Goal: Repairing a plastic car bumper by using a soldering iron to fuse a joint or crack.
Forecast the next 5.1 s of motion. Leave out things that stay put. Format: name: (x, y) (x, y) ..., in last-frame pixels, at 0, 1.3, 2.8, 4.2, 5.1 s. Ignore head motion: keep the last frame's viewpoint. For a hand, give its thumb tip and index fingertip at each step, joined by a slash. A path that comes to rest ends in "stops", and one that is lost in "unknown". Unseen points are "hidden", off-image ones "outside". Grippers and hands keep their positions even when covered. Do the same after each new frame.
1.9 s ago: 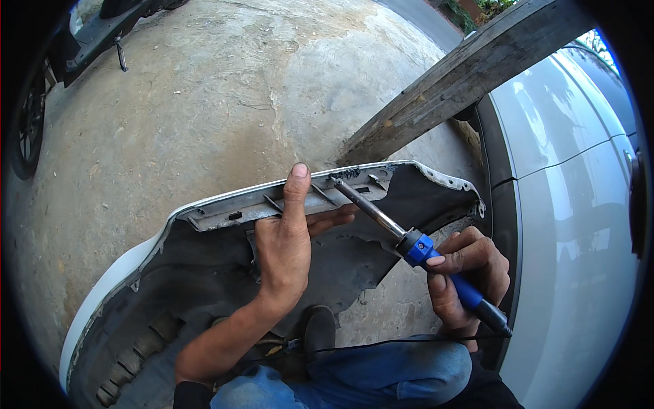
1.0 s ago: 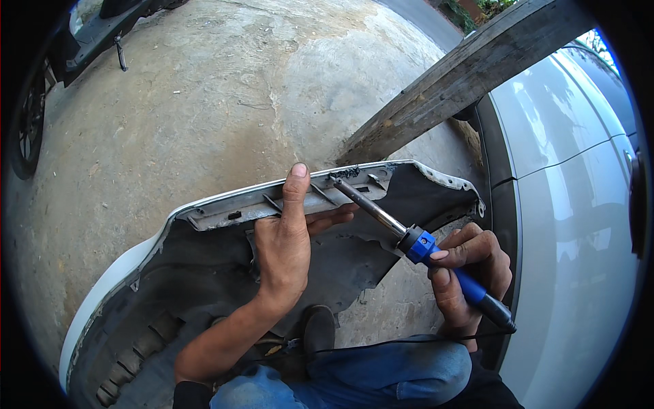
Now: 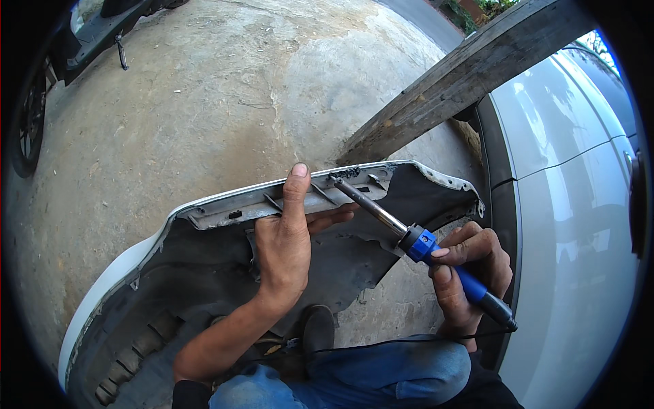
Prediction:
blue soldering iron: (418, 242) (418, 244) (462, 203) (408, 175) (464, 205)
left hand: (300, 166)/(329, 184) (272, 172)/(315, 192) (253, 208)/(289, 214) (241, 214)/(287, 183) (233, 211)/(271, 195)
right hand: (433, 271)/(445, 254) (434, 269)/(443, 256) (454, 272)/(442, 240) (357, 225)/(375, 211) (427, 271)/(434, 238)

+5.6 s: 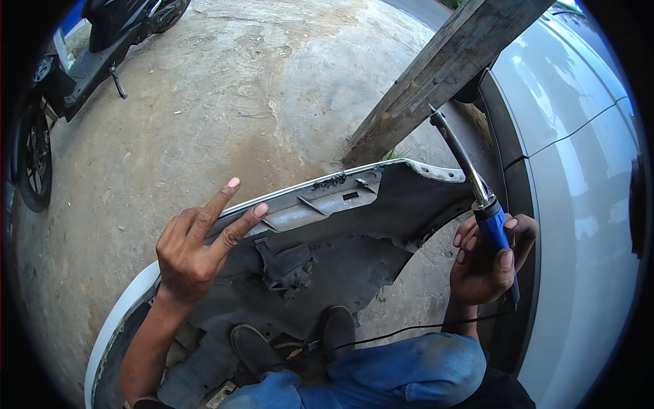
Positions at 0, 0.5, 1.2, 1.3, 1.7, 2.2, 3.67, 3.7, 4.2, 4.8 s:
blue soldering iron: (488, 214) (473, 243) (372, 256) (375, 256) (386, 259) (380, 263) (299, 250) (299, 249) (303, 244) (300, 242)
white plastic car bumper: (243, 282) (242, 284) (213, 304) (211, 306) (203, 306) stops
left hand: (234, 226)/(261, 206) (236, 229)/(254, 194) (235, 236)/(225, 190) (229, 238)/(212, 197) (216, 246)/(193, 233) (212, 241)/(200, 233) (216, 234)/(196, 233) (216, 234)/(196, 233) (218, 234)/(197, 234) (218, 236)/(193, 241)
right hand: (511, 254)/(510, 221) (504, 264)/(501, 241) (402, 287)/(414, 247) (404, 287)/(416, 244) (414, 294)/(429, 242) (409, 295)/(422, 244) (333, 284)/(327, 247) (333, 283)/(327, 246) (332, 277)/(333, 237) (334, 273)/(326, 237)

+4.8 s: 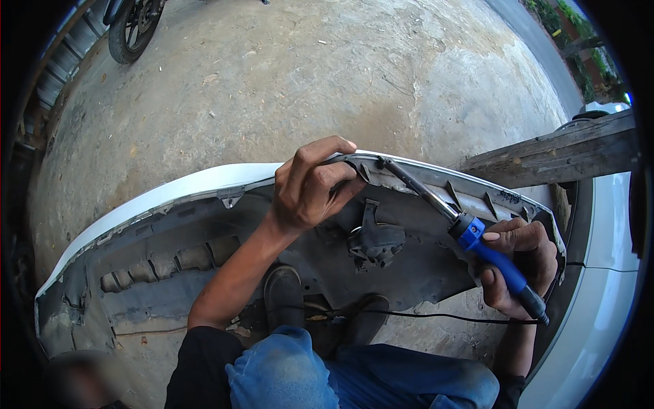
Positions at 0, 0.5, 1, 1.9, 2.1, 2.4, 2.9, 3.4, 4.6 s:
blue soldering iron: (467, 231) (467, 231) (466, 232) (470, 233) (470, 232) (464, 236) (449, 222) (455, 197) (462, 197)
left hand: (364, 178)/(347, 168) (356, 169)/(348, 165) (355, 166)/(355, 167) (349, 166)/(358, 171) (352, 165)/(357, 173) (349, 166)/(356, 174) (356, 166)/(357, 173) stops

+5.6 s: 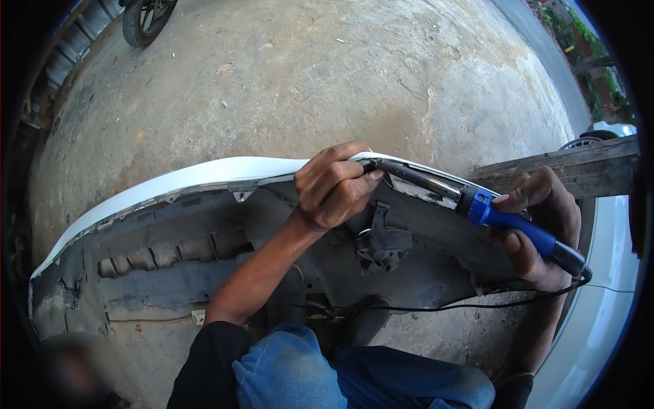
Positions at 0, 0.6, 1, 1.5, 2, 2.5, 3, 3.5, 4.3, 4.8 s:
blue soldering iron: (475, 204) (473, 206) (480, 207) (475, 206) (475, 206) (474, 208) (475, 209) (476, 208) (488, 205) (517, 196)
left hand: (377, 165)/(369, 178) (382, 170)/(371, 178) (381, 170)/(371, 178) (382, 170)/(371, 178) (382, 170)/(371, 178) (383, 170)/(371, 179) (379, 166)/(369, 178) (382, 170)/(368, 179) (382, 169)/(371, 177) (375, 185)/(356, 190)
right hand: (509, 239)/(508, 205) (506, 247)/(507, 209) (510, 245)/(516, 209) (506, 243)/(509, 210) (506, 240)/(509, 207) (506, 244)/(509, 210) (505, 244)/(508, 213) (506, 243)/(510, 211) (514, 241)/(517, 207) (546, 234)/(545, 201)

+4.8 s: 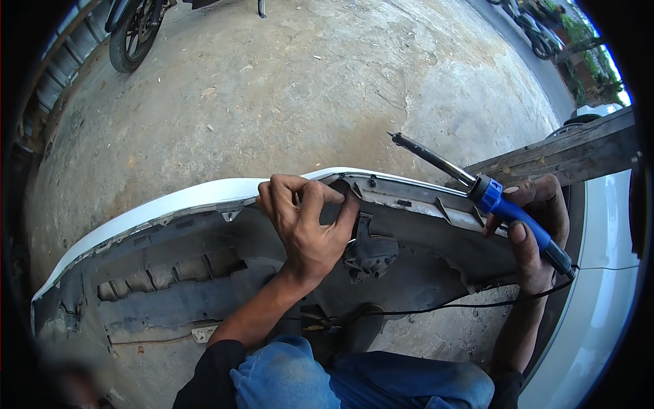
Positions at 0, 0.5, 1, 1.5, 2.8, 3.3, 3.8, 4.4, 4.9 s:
blue soldering iron: (486, 193) (480, 183) (394, 138) (376, 139) (384, 135) (491, 234) (482, 259) (454, 262) hidden
left hand: (352, 197)/(333, 203) (350, 182)/(371, 221) (363, 185)/(368, 216) (367, 188)/(377, 202) (345, 180)/(381, 195) (349, 193)/(372, 203) (361, 234)/(326, 202) (370, 214)/(346, 168) (367, 206)/(348, 169)
right hand: (517, 227)/(517, 194) (509, 223)/(507, 180) (404, 182)/(398, 156) (386, 183)/(380, 160) (390, 179)/(385, 157) (515, 280)/(517, 230) (500, 298)/(505, 264) (469, 294)/(479, 269) unknown

